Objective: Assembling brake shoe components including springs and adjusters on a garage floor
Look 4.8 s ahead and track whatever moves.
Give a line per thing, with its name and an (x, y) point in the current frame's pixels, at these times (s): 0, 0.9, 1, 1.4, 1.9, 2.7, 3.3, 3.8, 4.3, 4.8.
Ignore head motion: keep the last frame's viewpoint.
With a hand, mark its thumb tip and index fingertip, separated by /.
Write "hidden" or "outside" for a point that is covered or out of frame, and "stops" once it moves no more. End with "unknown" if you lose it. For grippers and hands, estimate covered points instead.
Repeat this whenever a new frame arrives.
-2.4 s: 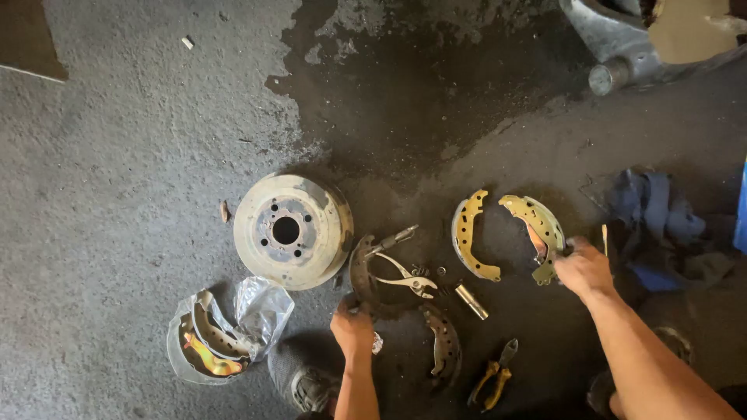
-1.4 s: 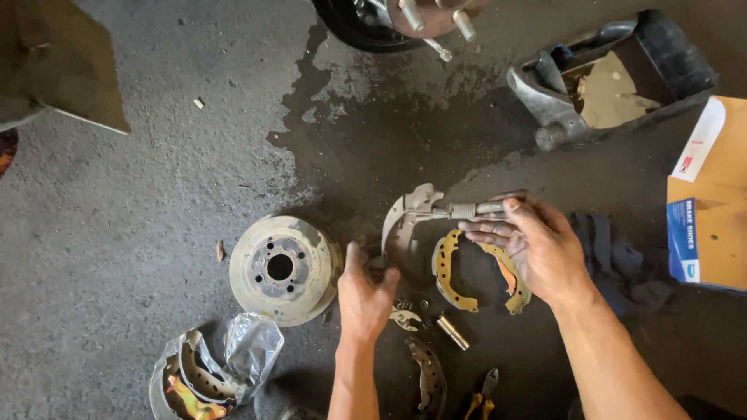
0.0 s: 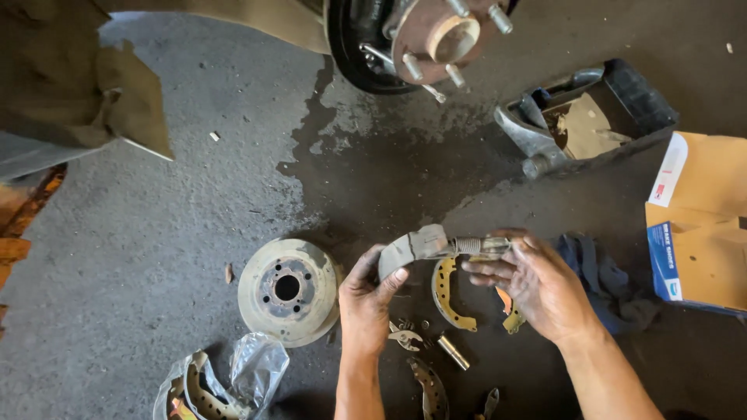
worn grey brake shoe with adjuster and spring: (404, 252) (403, 275) (413, 280) (448, 286) (448, 291) (427, 268) (457, 296) (504, 325) (495, 318) (497, 320)
left hand: (404, 276)/(389, 246) (400, 278)/(391, 254) (408, 284)/(405, 259) (443, 265)/(451, 262) (440, 266)/(445, 259) (433, 274)/(415, 262) (449, 270)/(462, 296) (491, 327)/(528, 340) (468, 294)/(505, 313) (456, 290)/(505, 307)
right hand: (519, 246)/(494, 234) (464, 326)/(444, 305) (455, 346)/(432, 319) (490, 345)/(464, 335) (498, 327)/(476, 326) (541, 293)/(518, 290) (554, 282)/(533, 271) (512, 280)/(493, 250) (506, 274)/(505, 246) (503, 274)/(493, 246)

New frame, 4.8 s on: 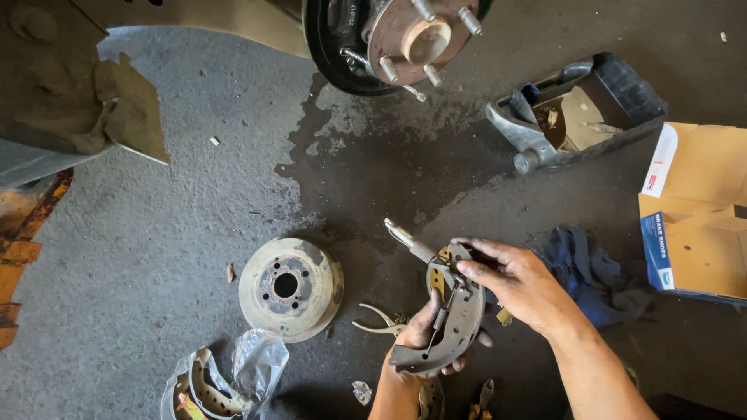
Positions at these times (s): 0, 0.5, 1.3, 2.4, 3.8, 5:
worn grey brake shoe with adjuster and spring: (463, 315) (500, 299) (534, 273) (531, 265) (340, 316) (344, 336)
left hand: (428, 289)/(477, 305) (423, 287)/(444, 262) (424, 260)/(421, 238) (414, 254)/(417, 233) (342, 328)/(338, 317) (356, 339)/(346, 321)
right hand: (464, 271)/(458, 245) (486, 260)/(465, 228) (515, 233)/(497, 205) (517, 238)/(499, 203) (530, 294)/(517, 294) (511, 308)/(527, 302)

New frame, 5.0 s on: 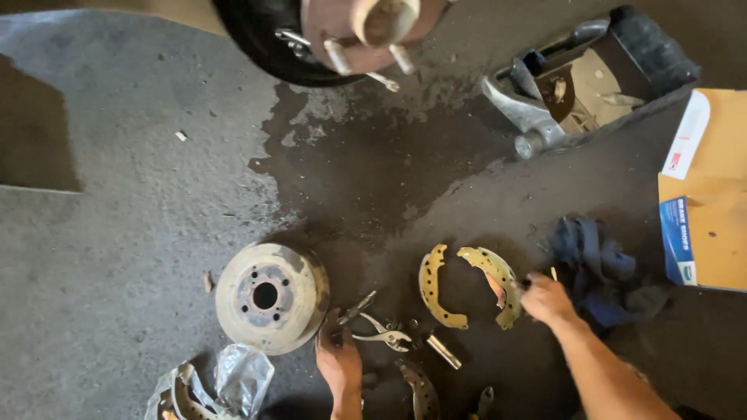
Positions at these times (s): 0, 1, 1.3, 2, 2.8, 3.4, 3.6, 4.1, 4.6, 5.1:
worn grey brake shoe with adjuster and spring: (334, 331) (334, 348) (334, 346) (328, 361) (332, 355) (332, 356) (337, 355) (356, 340) (341, 341) (337, 332)
left hand: (346, 334)/(336, 314) (338, 357)/(334, 361) (336, 365)/(334, 365) (330, 379)/(322, 375) (332, 366)/(330, 375) (335, 368)/(328, 372) (328, 360)/(326, 353) (360, 345)/(363, 339) (344, 347)/(344, 331) (339, 342)/(328, 324)
right hand: (516, 289)/(534, 281) (472, 317)/(471, 311) (511, 317)/(519, 316) (435, 367)/(443, 358) (511, 337)/(508, 329) (516, 338)/(514, 333) (447, 306)/(449, 294) (399, 352)/(402, 329) (507, 300)/(546, 296) (496, 298)/(521, 294)

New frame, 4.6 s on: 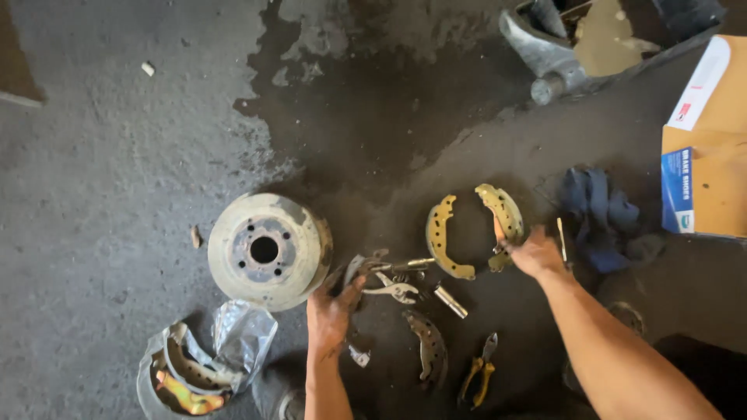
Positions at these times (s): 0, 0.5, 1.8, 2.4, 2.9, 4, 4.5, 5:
worn grey brake shoe with adjuster and spring: (355, 278) (348, 271) (366, 258) (391, 243) (427, 252) (523, 249) (506, 238) (521, 236)
gold brake shoe with copper lever: (507, 219) (503, 217) (508, 211) (483, 286) stops
left hand: (359, 283)/(356, 268) (352, 279)/(336, 263) (369, 260)/(364, 245) (399, 251)/(392, 250) (442, 300)/(423, 249) (447, 278)/(427, 222) (451, 283)/(428, 259) (445, 307)/(440, 291)
right hand: (504, 243)/(539, 238) (499, 238)/(519, 236) (493, 237)/(529, 223) (444, 246)/(434, 231) (478, 259)/(475, 246) (524, 253)/(489, 206) (519, 257)/(499, 235) (541, 248)/(518, 207)

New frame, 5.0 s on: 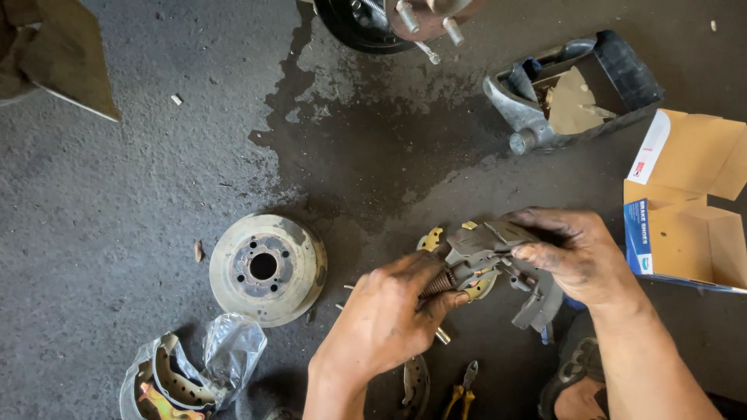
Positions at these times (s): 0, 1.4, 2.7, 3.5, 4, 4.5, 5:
worn grey brake shoe with adjuster and spring: (508, 245) (517, 249) (506, 278) (479, 245) (465, 248) (479, 255) (485, 256)
left hand: (445, 304)/(440, 292) (458, 310)/(454, 269) (434, 313)/(439, 285) (428, 306)/(431, 290) (414, 299)/(412, 301) (417, 302)/(414, 267) (423, 296)/(424, 262)
right hand: (524, 256)/(504, 225) (506, 288)/(503, 252) (480, 248)/(477, 265) (463, 263)/(466, 249) (459, 288)/(463, 216) (468, 277)/(457, 251) (480, 259)/(471, 265)

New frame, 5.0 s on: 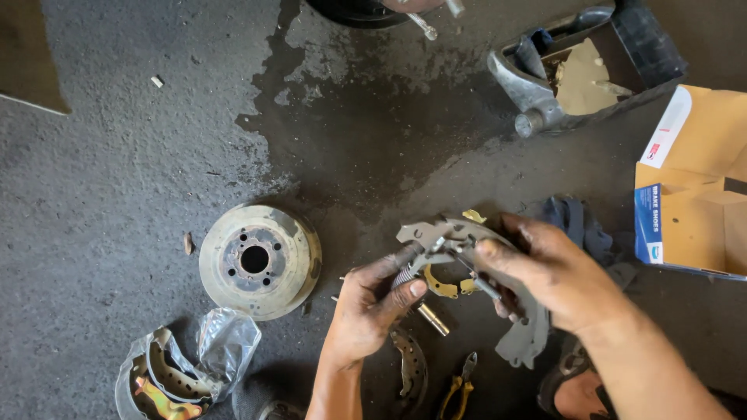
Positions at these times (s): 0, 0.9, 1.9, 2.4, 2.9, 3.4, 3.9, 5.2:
worn grey brake shoe with adjuster and spring: (490, 245) (484, 206) (454, 219) (459, 219) (481, 215) (511, 230) (501, 235) (485, 246)
left hand: (422, 288)/(424, 251) (433, 250)/(432, 286) (434, 236)/(447, 253) (446, 239)/(451, 241) (456, 240)/(443, 261) (452, 273)/(465, 246) (457, 295)/(462, 277) (426, 294)/(438, 269)
right hand: (485, 249)/(475, 254) (516, 235)/(494, 217) (502, 240)/(484, 234) (500, 249)/(490, 235) (494, 254)/(499, 233) (560, 260)/(534, 219) (541, 253)/(514, 214) (527, 255)/(513, 226)

